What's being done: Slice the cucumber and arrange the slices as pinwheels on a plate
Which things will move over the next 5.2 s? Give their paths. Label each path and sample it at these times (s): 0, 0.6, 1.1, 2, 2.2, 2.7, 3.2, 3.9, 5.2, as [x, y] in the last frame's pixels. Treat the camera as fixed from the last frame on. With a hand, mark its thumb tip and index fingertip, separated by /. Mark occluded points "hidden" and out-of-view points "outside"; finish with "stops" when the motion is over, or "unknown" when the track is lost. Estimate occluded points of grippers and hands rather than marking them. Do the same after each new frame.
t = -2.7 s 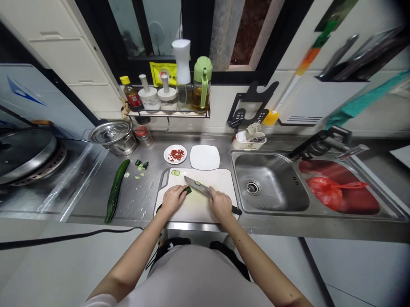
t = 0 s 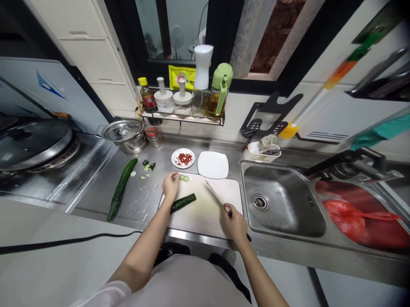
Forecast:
kitchen knife with black handle: [220, 201] [209, 196] [198, 197] [197, 197] [199, 200] [203, 207] [201, 206] [198, 202] [210, 203]
left hand: [178, 175]/[178, 174] [190, 198]/[192, 195] [192, 199]/[195, 197] [192, 199]/[195, 197] [192, 199]/[195, 197] [192, 199]/[195, 197] [192, 199]/[195, 197] [192, 199]/[195, 197] [189, 197]/[190, 195]
right hand: [225, 208]/[224, 205] [212, 205]/[210, 204] [205, 208]/[204, 208] [205, 210]/[204, 209] [206, 212]/[205, 212] [211, 220]/[208, 219] [209, 218]/[206, 217] [205, 213]/[203, 212] [221, 211]/[217, 203]

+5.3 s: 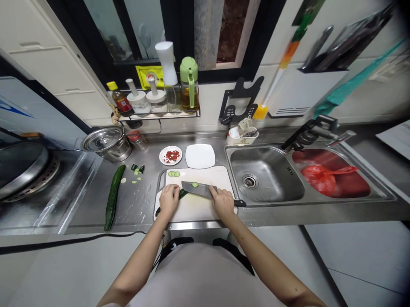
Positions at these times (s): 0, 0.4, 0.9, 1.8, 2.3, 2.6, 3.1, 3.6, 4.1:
kitchen knife with black handle: [203, 191] [210, 194] [211, 195] [211, 193] [211, 192] [210, 189] [203, 185] [194, 189] [191, 189]
thin cucumber slice: [195, 184] [197, 187] [189, 182] [180, 173] stops
left hand: [178, 187]/[180, 187] [194, 187]/[192, 181] [187, 181]/[188, 181] [177, 173]/[177, 174] [177, 175]/[177, 175] [172, 177]/[172, 176] [182, 190]/[183, 188] [184, 191]/[186, 188] [186, 193]/[188, 189]
right hand: [215, 195]/[211, 187] [219, 196]/[213, 188] [222, 199]/[217, 190] [222, 198]/[218, 190] [220, 196]/[218, 190] [220, 193]/[218, 190] [207, 193]/[207, 196] [199, 195]/[200, 196] [198, 197]/[199, 198]

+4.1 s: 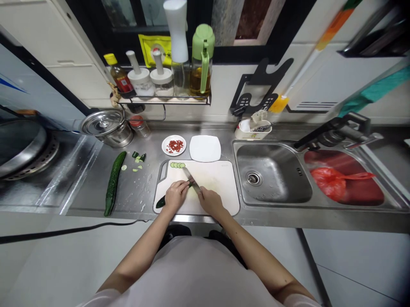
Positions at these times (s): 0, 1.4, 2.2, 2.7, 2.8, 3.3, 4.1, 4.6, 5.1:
kitchen knife with black handle: [193, 182] [198, 191] [194, 188] [202, 184] [204, 185] [210, 189] [215, 191] [215, 190] [213, 180]
thin cucumber slice: hidden hidden hidden [196, 177] [197, 177] [197, 181] [184, 167] stops
left hand: [188, 186]/[190, 183] [188, 186]/[191, 184] [188, 186]/[191, 184] [185, 184]/[186, 180] [181, 182]/[183, 178] [197, 181]/[197, 178] [183, 167]/[184, 165] [184, 164]/[184, 166] [180, 179]/[181, 179]
right hand: [201, 192]/[201, 192] [205, 201]/[203, 200] [201, 197]/[199, 196] [211, 190]/[209, 185] [214, 192]/[212, 183] [216, 194]/[213, 183] [225, 199]/[223, 189] [225, 198]/[223, 189] [216, 189]/[215, 191]

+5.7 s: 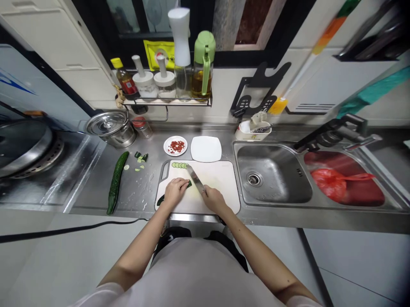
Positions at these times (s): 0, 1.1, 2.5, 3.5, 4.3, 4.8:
kitchen knife with black handle: [197, 183] [193, 182] [192, 186] [207, 184] [216, 193] [217, 188]
thin cucumber slice: hidden hidden hidden [202, 179] [205, 185] [189, 167]
left hand: [188, 183]/[190, 181] [188, 184]/[189, 182] [188, 184]/[189, 182] [185, 181]/[185, 177] [204, 183]/[204, 182] [187, 166]/[187, 166]
right hand: [203, 191]/[203, 192] [199, 192]/[198, 191] [198, 195]/[196, 194] [217, 191]/[214, 185] [222, 199]/[220, 188] [227, 197]/[226, 187]

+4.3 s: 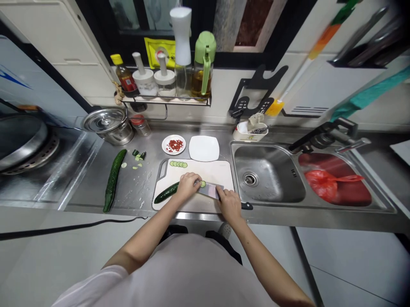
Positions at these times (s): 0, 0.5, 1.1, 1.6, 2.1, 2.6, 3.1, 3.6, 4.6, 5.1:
kitchen knife with black handle: [213, 192] [214, 187] [214, 188] [213, 188] [212, 184] [207, 184] [205, 185] [197, 185] [191, 182] [192, 183]
thin cucumber slice: [202, 183] [188, 166] stops
left hand: [202, 182]/[202, 181] [185, 165]/[185, 165] [185, 167]/[187, 165] [185, 166]/[188, 165] [174, 175]/[174, 172] [182, 183]/[183, 182] [185, 185]/[186, 181] [185, 186]/[186, 181] [186, 185]/[188, 183] [186, 185]/[188, 184]
right hand: [219, 198]/[217, 187] [224, 196]/[223, 187] [222, 196]/[222, 187] [221, 196]/[221, 188] [218, 191]/[217, 188] [215, 191]/[213, 193] [213, 192]/[213, 193] [203, 191]/[203, 194] [196, 191]/[196, 192] [197, 193]/[196, 194]

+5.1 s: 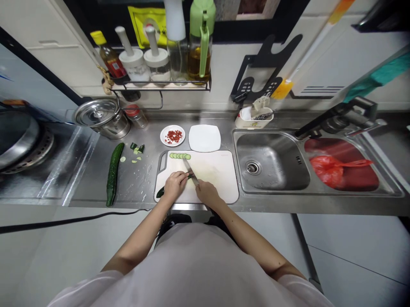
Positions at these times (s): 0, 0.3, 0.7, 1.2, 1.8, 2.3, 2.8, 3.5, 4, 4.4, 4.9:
kitchen knife with black handle: [193, 175] [195, 181] [194, 180] [192, 177] [191, 177] [197, 176] [205, 174] [212, 183] [215, 181] [214, 180] [209, 176]
thin cucumber slice: hidden hidden hidden hidden hidden hidden [200, 168] [201, 175] [191, 158] stops
left hand: [187, 177]/[189, 176] [187, 177]/[189, 176] [187, 177]/[189, 175] [186, 177]/[189, 175] [187, 178]/[189, 175] [187, 178]/[190, 175] [186, 179]/[187, 176] [200, 173]/[200, 172] [189, 157]/[189, 158] [190, 155]/[189, 157] [181, 166]/[182, 166]
right hand: [198, 185]/[198, 186] [202, 191]/[200, 192] [201, 190]/[200, 190] [198, 187]/[197, 187] [197, 186]/[195, 186] [203, 183]/[202, 182] [214, 182]/[213, 172] [216, 189]/[215, 177] [223, 189]/[223, 179] [222, 188]/[221, 179] [216, 182]/[215, 179]

